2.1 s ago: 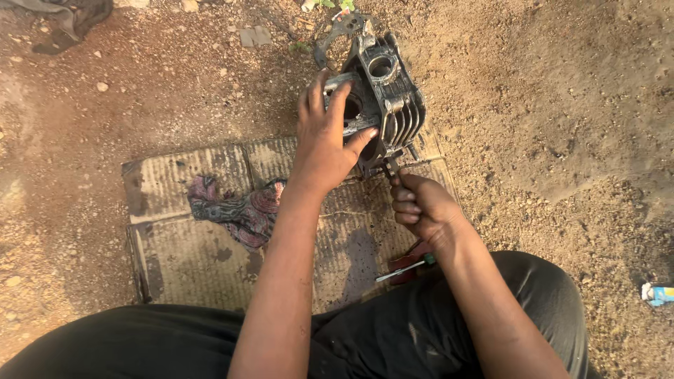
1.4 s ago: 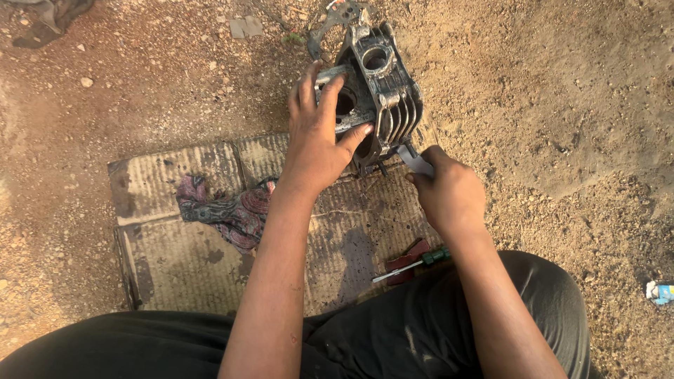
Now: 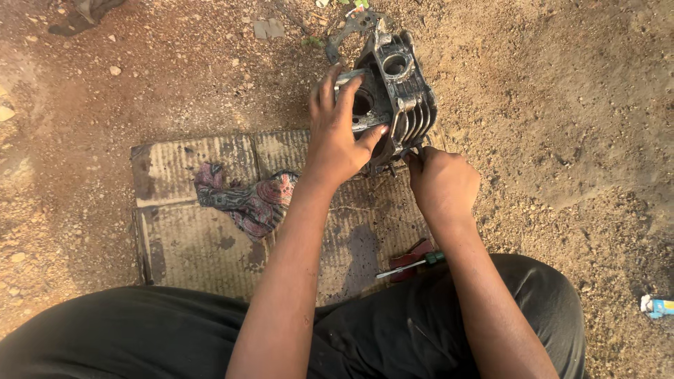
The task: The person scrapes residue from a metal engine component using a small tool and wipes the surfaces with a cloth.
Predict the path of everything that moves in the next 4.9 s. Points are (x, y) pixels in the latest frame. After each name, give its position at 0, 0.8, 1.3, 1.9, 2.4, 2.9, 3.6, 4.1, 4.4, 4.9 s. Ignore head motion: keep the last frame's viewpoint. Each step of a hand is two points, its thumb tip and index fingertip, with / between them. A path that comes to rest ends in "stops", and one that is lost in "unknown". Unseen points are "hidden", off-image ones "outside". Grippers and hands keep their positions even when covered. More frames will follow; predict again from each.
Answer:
flat steel scraper blade: (415, 156) (416, 159) (422, 154) (414, 158) (420, 158) (419, 160) (403, 168) (400, 176) (416, 170) (415, 166)
right hand: (407, 158)/(425, 170) (403, 161)/(419, 165) (415, 155)/(431, 164) (406, 160)/(421, 169) (408, 160)/(422, 170) (420, 165)/(431, 161) (404, 170)/(411, 179) (407, 174)/(409, 173) (420, 169)/(422, 174) (422, 166)/(415, 180)

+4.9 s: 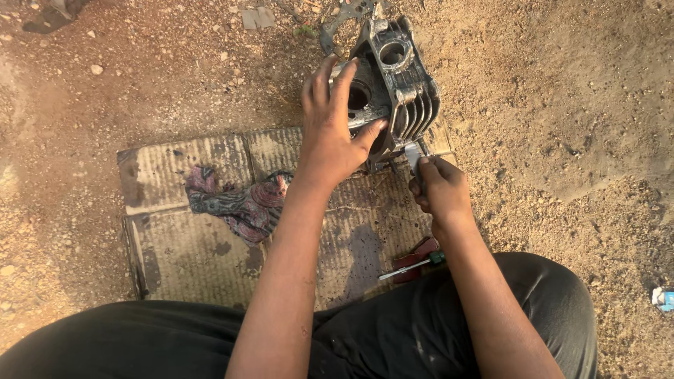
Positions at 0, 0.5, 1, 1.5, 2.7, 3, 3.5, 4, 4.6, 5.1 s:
flat steel scraper blade: (417, 160) (385, 186) (371, 214) (365, 198) (355, 153) (356, 153) (347, 161) (346, 153) (344, 161) (340, 174)
patterned red and grey cloth: (238, 203) (238, 203) (283, 204) (352, 219) (222, 197) (222, 197) (222, 197) (222, 197) (222, 197) (207, 218)
left hand: (386, 128)/(353, 60) (388, 127)/(357, 58) (294, 204)/(273, 204) (360, 196)/(354, 162) (316, 131)/(325, 98) (320, 128)/(319, 102) (341, 131)/(334, 120) (342, 128)/(332, 110) (341, 129)/(332, 111) (263, 192)/(244, 178)
right hand: (425, 160)/(417, 174) (378, 188)/(395, 203) (370, 210)/(373, 210) (366, 202)/(365, 194) (364, 158)/(367, 157) (354, 159)/(363, 168) (349, 154)/(349, 160) (352, 159)/(358, 166) (350, 157)/(340, 166) (347, 172)/(349, 185)

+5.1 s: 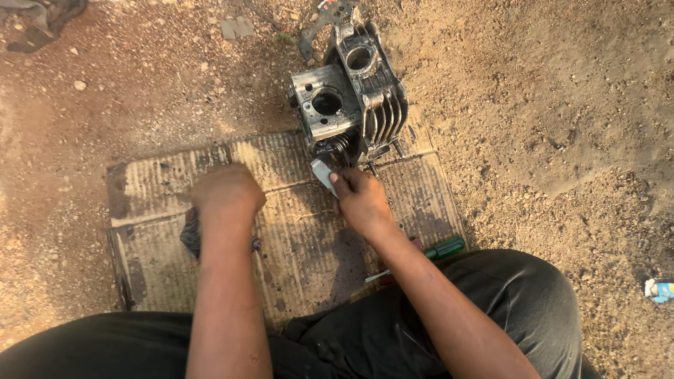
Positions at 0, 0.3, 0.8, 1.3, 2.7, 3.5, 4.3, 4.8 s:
flat steel scraper blade: (326, 177) (326, 179) (318, 186) (346, 177) hidden (332, 175) (399, 157) (403, 146)
patterned red and grey cloth: (193, 226) (186, 226) (299, 207) (256, 184) stops
left hand: (250, 199)/(233, 185) (252, 182)/(226, 165) (305, 172)/(286, 156) (257, 143)/(232, 97) (325, 125)/(274, 101) (324, 128)/(286, 110) (334, 107)/(300, 88) (451, 168)/(542, 170)
right hand: (333, 175)/(337, 187) (334, 176)/(335, 186) (318, 183)/(319, 189) (351, 177)/(353, 194) (347, 179)/(346, 168) (338, 177)/(333, 193) (409, 168)/(409, 152) (410, 175)/(414, 146)

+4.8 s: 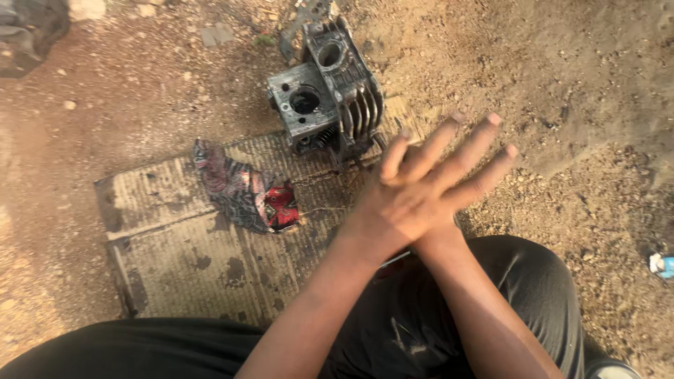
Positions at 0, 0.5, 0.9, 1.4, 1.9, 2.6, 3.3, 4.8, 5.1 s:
flat steel scraper blade: (380, 142) (387, 142) (392, 142) (398, 142) (395, 150) (371, 160) (383, 149) (379, 153) (372, 162)
left hand: (426, 162)/(513, 157) (436, 211)/(430, 109) (416, 197)/(434, 119) (363, 150)/(373, 96) (297, 118)/(263, 100) (302, 116)/(263, 95) stops
right hand: (390, 170)/(390, 141) (378, 193)/(381, 174) (383, 192)/(380, 174) (408, 153)/(407, 142) (395, 155)/(401, 144) (379, 163)/(392, 170) (386, 152)/(396, 161) (389, 184)/(392, 163) (378, 171)/(384, 169)

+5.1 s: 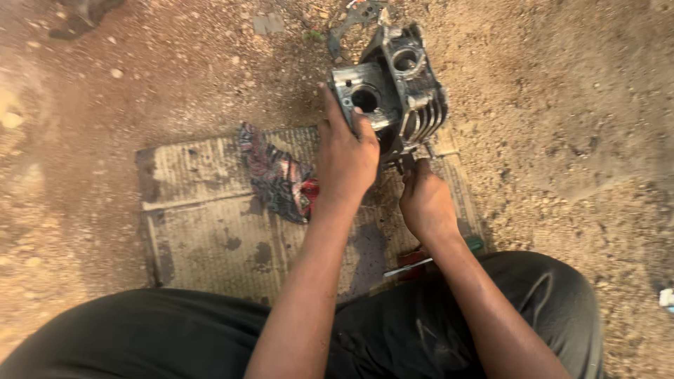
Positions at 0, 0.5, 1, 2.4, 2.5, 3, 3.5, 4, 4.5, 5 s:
finned metal engine cylinder head: (393, 96) (390, 97) (389, 97) (389, 95) (388, 93) (386, 90) (386, 92) (376, 91) (344, 97) (345, 99)
flat steel scraper blade: (409, 165) (408, 168) (467, 140) (427, 149) (426, 147) (425, 138) (473, 132) (472, 154) (461, 176) (432, 174)
left hand: (357, 113)/(317, 85) (352, 113)/(318, 91) (351, 107)/(317, 91) (353, 105)/(314, 85) (352, 109)/(315, 89) (347, 115)/(316, 93) (350, 109)/(314, 88) (340, 104)/(314, 82) (301, 110)/(291, 90) (300, 110)/(289, 90)
right hand: (414, 175)/(419, 174) (416, 172)/(409, 182) (474, 141)/(465, 158) (429, 156)/(440, 168) (430, 157)/(440, 167) (430, 153)/(436, 157) (479, 136)/(471, 152) (488, 159)/(481, 152) (459, 187)/(455, 176) (433, 183)/(427, 173)

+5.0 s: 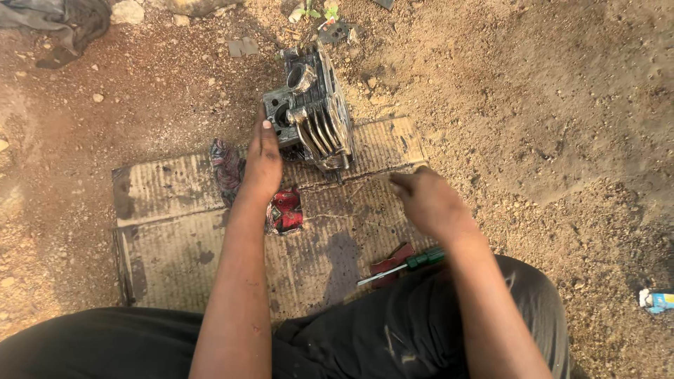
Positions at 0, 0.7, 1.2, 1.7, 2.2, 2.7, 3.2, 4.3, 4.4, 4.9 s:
flat steel scraper blade: (396, 178) (336, 171) (344, 166) (354, 236) stops
green-handled screwdriver: (406, 264) (406, 264) (406, 264) (411, 255) (401, 240) (377, 190) (406, 192) (373, 175) stops
reddish sandpaper piece: (399, 255) (399, 255) (399, 255) (399, 255) (399, 255) (399, 255) (399, 255) (360, 202) (383, 185) (395, 220)
left hand: (265, 120)/(260, 103) (266, 121)/(261, 105) (264, 120)/(258, 102) (269, 120)/(264, 105) (271, 115)/(264, 95) stops
right hand: (392, 185)/(389, 176) (352, 170)/(352, 173) (359, 170)/(360, 183) (439, 263)/(436, 228) (396, 252)/(397, 243) (377, 189)/(376, 178) (405, 206)/(405, 171) (366, 189)/(368, 185) (383, 180)/(385, 170) (387, 245)/(404, 239)

